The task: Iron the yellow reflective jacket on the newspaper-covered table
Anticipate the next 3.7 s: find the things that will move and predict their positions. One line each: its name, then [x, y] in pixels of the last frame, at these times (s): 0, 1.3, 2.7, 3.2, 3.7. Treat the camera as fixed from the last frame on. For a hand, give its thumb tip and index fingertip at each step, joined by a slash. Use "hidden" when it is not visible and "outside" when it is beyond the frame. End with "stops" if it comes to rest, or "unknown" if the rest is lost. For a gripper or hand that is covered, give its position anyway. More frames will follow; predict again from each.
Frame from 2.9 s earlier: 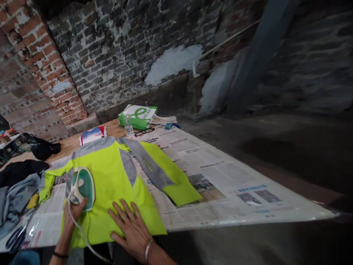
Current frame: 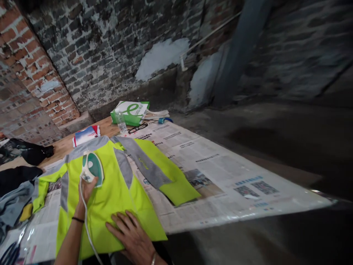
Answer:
teal and white clothes iron: [92, 169] hidden [79, 172] [93, 167] [96, 164]
right hand: [115, 249]/[105, 224] [115, 251]/[107, 228] [114, 164]/[113, 160] [108, 157]/[113, 161] [87, 159]/[88, 155]

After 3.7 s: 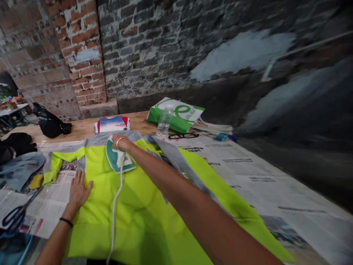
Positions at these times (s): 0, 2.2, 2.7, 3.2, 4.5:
teal and white clothes iron: [119, 155] [111, 153] [122, 208] [124, 151] [120, 151]
left hand: [90, 183]/[83, 173] outside/[114, 251] [102, 256]/[111, 243] [107, 255]/[112, 245] outside/[137, 250]
right hand: [109, 146]/[111, 142] [107, 149]/[109, 144] [123, 197]/[119, 192] [124, 145]/[121, 141] [121, 143]/[118, 141]

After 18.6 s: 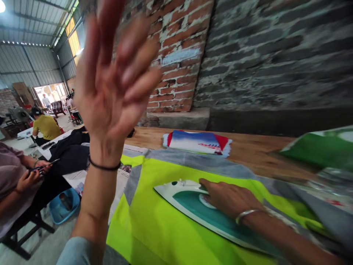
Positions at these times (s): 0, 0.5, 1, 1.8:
teal and white clothes iron: [212, 212] [212, 206] [205, 205] hidden
left hand: [85, 69]/[129, 62] [140, 121]/[164, 136] [168, 231]/[144, 199] [172, 239]/[149, 203]

